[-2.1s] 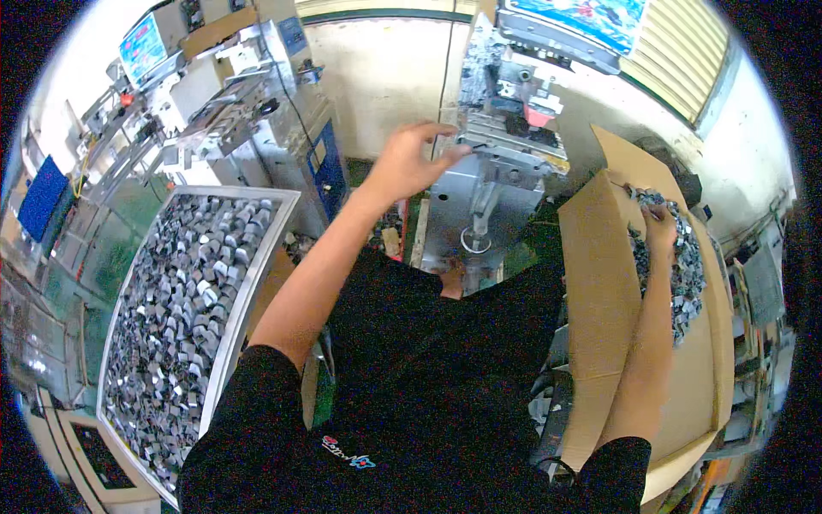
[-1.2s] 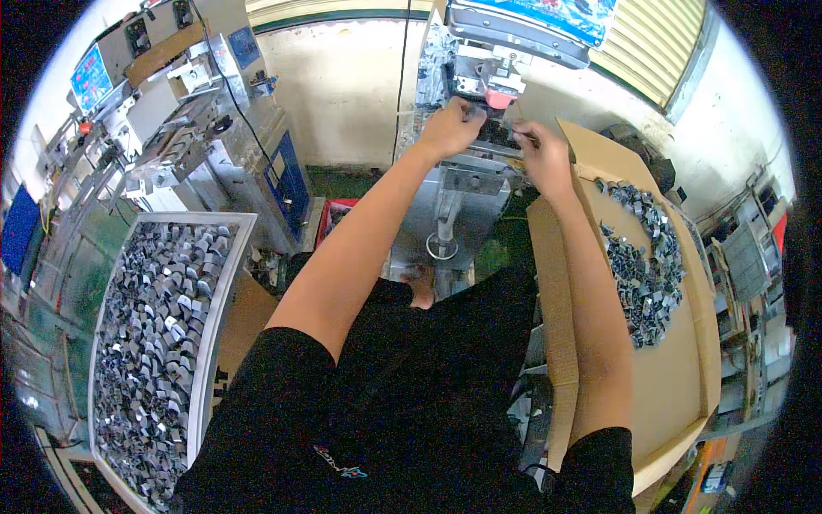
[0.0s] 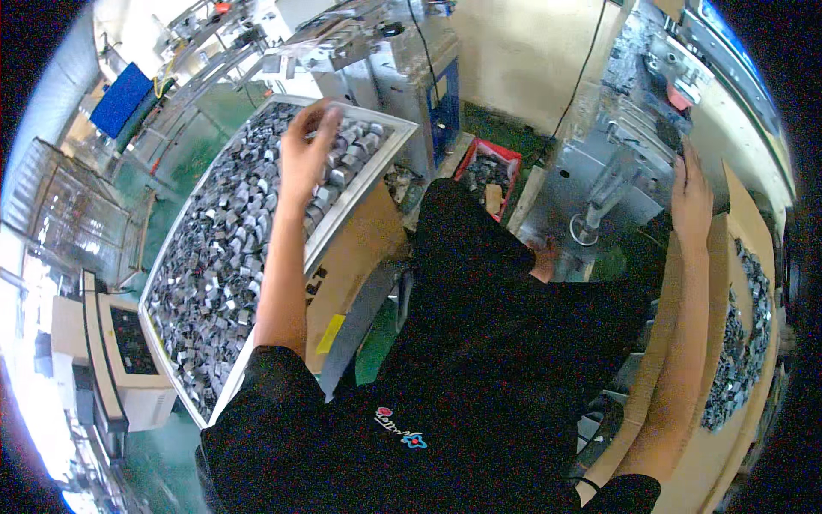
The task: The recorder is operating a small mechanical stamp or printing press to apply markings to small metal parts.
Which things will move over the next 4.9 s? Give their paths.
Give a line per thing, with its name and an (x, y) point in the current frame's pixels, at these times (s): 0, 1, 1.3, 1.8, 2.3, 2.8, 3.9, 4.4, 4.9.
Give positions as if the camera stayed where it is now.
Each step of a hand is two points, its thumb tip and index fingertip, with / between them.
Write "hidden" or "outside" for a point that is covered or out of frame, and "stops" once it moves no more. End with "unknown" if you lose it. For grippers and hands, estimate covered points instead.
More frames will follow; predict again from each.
small curved gray metal part: (333, 113) (258, 192) (256, 189) hidden hidden hidden hidden hidden hidden
small curved gray metal part: (667, 132) (667, 132) (667, 132) (667, 132) (667, 132) (679, 135) (674, 105) (519, 142) (260, 156)
small curved gray metal part: hidden hidden hidden hidden (750, 290) (760, 260) (680, 130) hidden hidden
left hand: (335, 111)/(332, 104) (262, 199)/(253, 185) (262, 195)/(253, 184) (497, 90)/(500, 89) (657, 120)/(659, 115) (681, 149)/(674, 127) (676, 107)/(659, 105) (513, 148)/(515, 138) (261, 160)/(254, 154)
right hand: (679, 157)/(687, 138) (744, 297)/(748, 301) (745, 298)/(748, 301) (743, 301)/(748, 302) (748, 284)/(756, 282) (758, 254)/(761, 251) (677, 128)/(683, 133) (684, 129)/(688, 137) (732, 193)/(735, 183)

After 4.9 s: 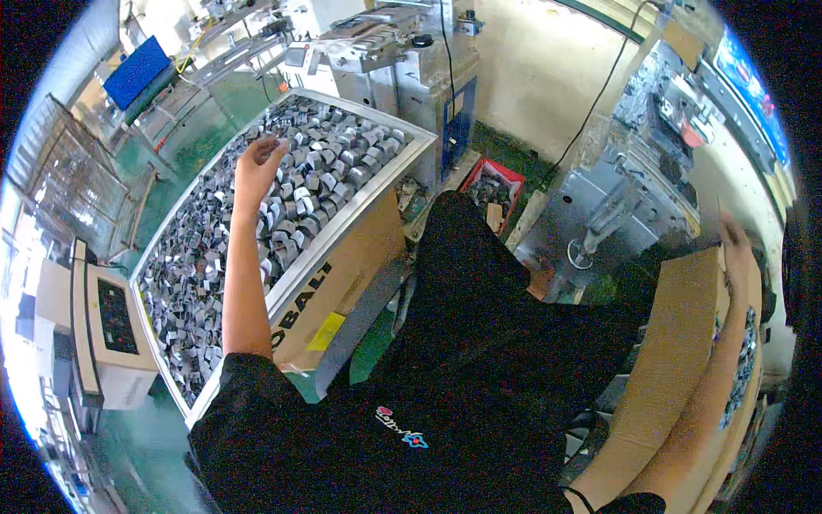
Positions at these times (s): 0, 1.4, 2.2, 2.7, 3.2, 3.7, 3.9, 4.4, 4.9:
small curved gray metal part: (279, 144) (284, 161) hidden hidden hidden hidden hidden hidden hidden
small curved gray metal part: hidden hidden (666, 167) (666, 167) (676, 165) (668, 145) (667, 143) stops
small curved gray metal part: hidden hidden hidden (739, 317) (740, 247) (692, 177) (688, 174) (687, 174) (672, 171)
left hand: (281, 148)/(273, 142) (287, 165)/(272, 159) (474, 89)/(470, 84) (679, 185)/(670, 160) (680, 178)/(673, 161) (680, 150)/(663, 138) (678, 150)/(660, 138) (677, 144)/(659, 138) (674, 140)/(659, 136)
right hand: (725, 228)/(728, 219) (735, 332)/(739, 338) (742, 327)/(745, 328) (735, 316)/(739, 320) (734, 254)/(738, 248) (685, 177)/(686, 171) (683, 177)/(685, 171) (685, 171)/(684, 176) (723, 184)/(709, 184)

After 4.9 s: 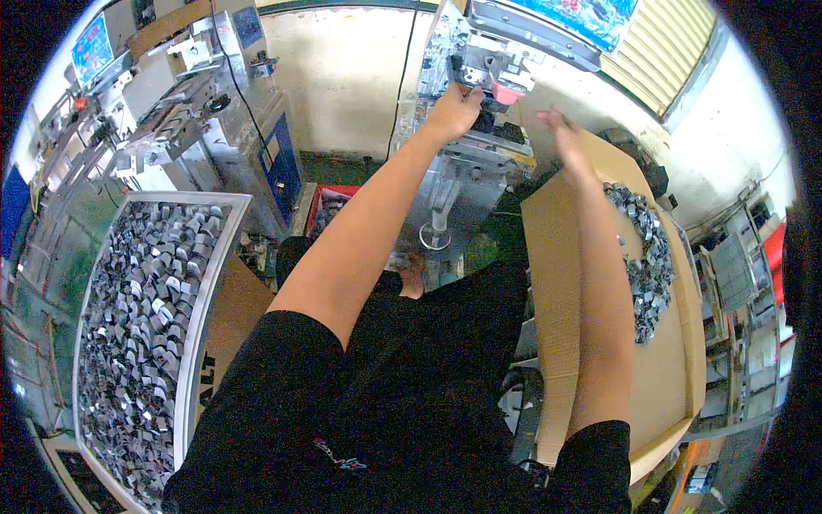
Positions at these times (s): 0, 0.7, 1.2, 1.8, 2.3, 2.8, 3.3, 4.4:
small curved gray metal part: (474, 93) (443, 87) (175, 207) (114, 305) (128, 315) hidden hidden hidden
left hand: (481, 90)/(466, 93) (456, 83)/(447, 85) (177, 209)/(168, 202) (118, 303)/(111, 301) (132, 323)/(121, 313) (140, 238)/(137, 226) (428, 152)/(418, 131) (501, 142)/(481, 110)
right hand: (552, 105)/(538, 112) (602, 220)/(605, 223) (607, 213)/(610, 207) (625, 201)/(628, 192) (631, 202)/(635, 193) (638, 204)/(641, 191) (625, 194)/(628, 191) (596, 198)/(600, 197)

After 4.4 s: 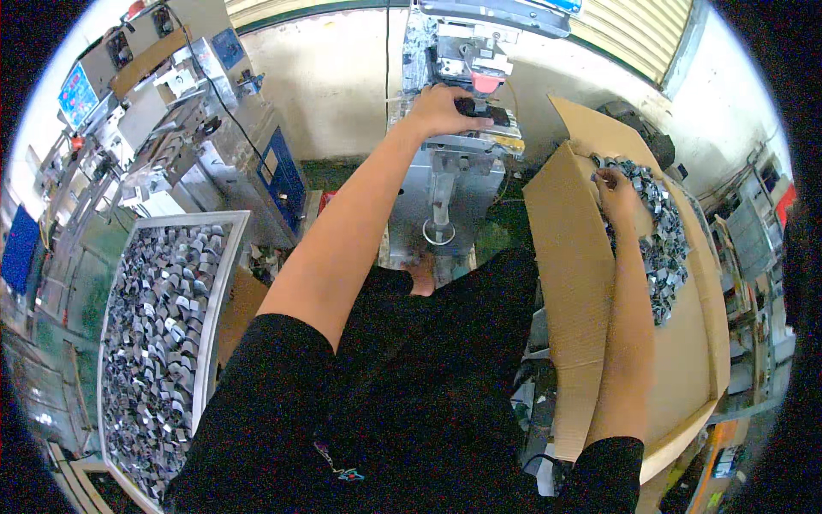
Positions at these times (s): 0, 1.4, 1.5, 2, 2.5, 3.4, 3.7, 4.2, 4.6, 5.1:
small curved gray metal part: (477, 109) (475, 100) (473, 96) (468, 81) (468, 82) (425, 145) (169, 221) (135, 330) (143, 336) hidden
small curved gray metal part: hidden (595, 177) (597, 175) (517, 116) (486, 103) hidden hidden hidden hidden hidden
left hand: (488, 128)/(465, 98) (485, 112)/(463, 94) (482, 103)/(461, 91) (475, 81)/(458, 82) (476, 83)/(455, 85) (437, 151)/(422, 132) (176, 228)/(168, 214) (137, 330)/(126, 328) (149, 335)/(139, 335) (135, 322)/(130, 328)
right hand: (598, 175)/(602, 173) (593, 175)/(596, 172) (593, 173)/(596, 170) (524, 119)/(524, 108) (491, 103)/(487, 95) (484, 93)/(491, 94) (482, 124)/(494, 98) (489, 153)/(498, 126) (492, 155)/(500, 128) (550, 129)/(554, 113)

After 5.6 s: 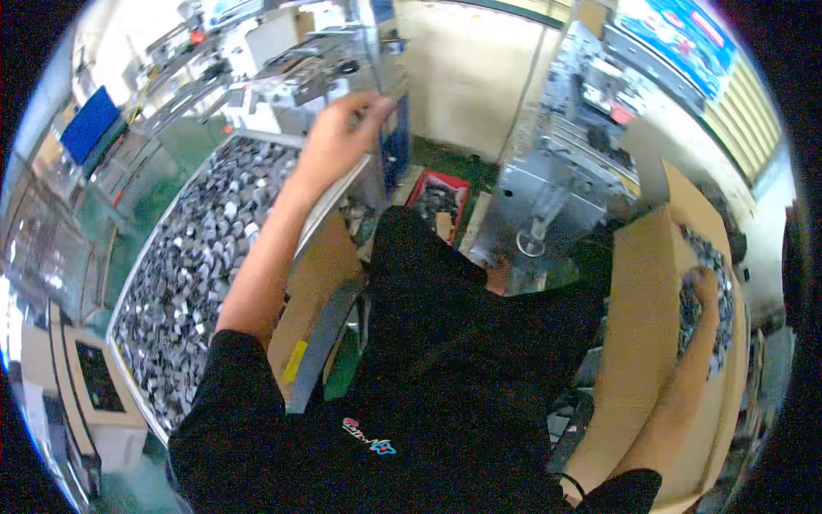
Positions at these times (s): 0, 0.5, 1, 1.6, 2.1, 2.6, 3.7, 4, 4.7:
small curved gray metal part: (598, 139) (598, 139) (598, 139) (610, 142) (601, 119) (593, 110) (589, 114) (590, 113) (593, 106)
small curved gray metal part: hidden hidden (706, 260) (693, 213) (614, 144) (611, 142) (593, 139) stops
left hand: (384, 108)/(382, 107) (612, 126)/(608, 122) (601, 126)/(598, 130) (612, 149)/(601, 140) (605, 116)/(589, 120) (600, 109)/(583, 110) (593, 108)/(581, 109) (592, 108)/(577, 108) (594, 106)/(586, 107)
right hand: (690, 273)/(694, 273) (705, 264)/(709, 265) (709, 254)/(708, 253) (694, 212)/(695, 210) (613, 146)/(616, 140) (621, 144)/(617, 147) (716, 295)/(729, 297) (701, 276)/(710, 270) (702, 243)/(713, 230)

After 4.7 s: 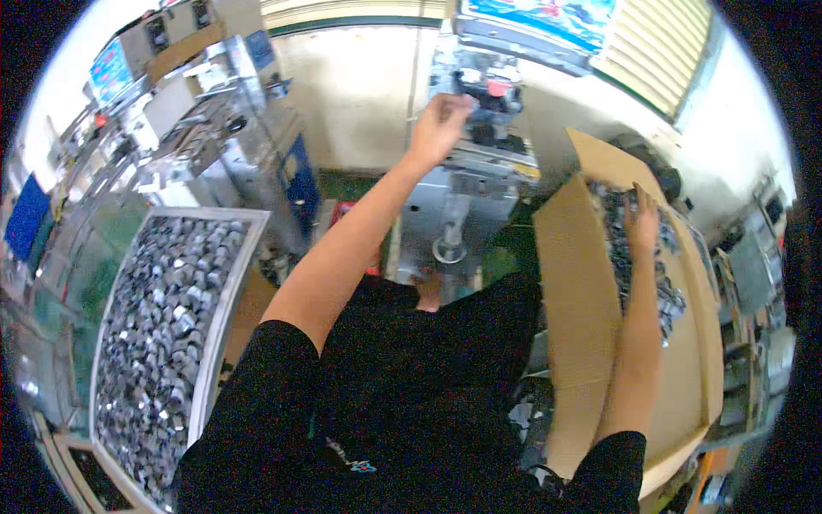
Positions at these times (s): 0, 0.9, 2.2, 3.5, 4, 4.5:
small curved gray metal part: (467, 103) (150, 307) hidden hidden hidden hidden
small curved gray metal part: (482, 132) hidden hidden (500, 129) (483, 107) (374, 218)
small curved gray metal part: hidden hidden (541, 143) (531, 142) (501, 128) hidden
left hand: (470, 102)/(465, 104) (154, 312)/(144, 307) (288, 215)/(336, 217) (503, 143)/(492, 127) (488, 106)/(474, 112) (382, 235)/(372, 210)
right hand: (628, 197)/(637, 181) (642, 203)/(649, 185) (541, 154)/(542, 130) (531, 146)/(534, 138) (503, 132)/(504, 128) (506, 137)/(510, 132)

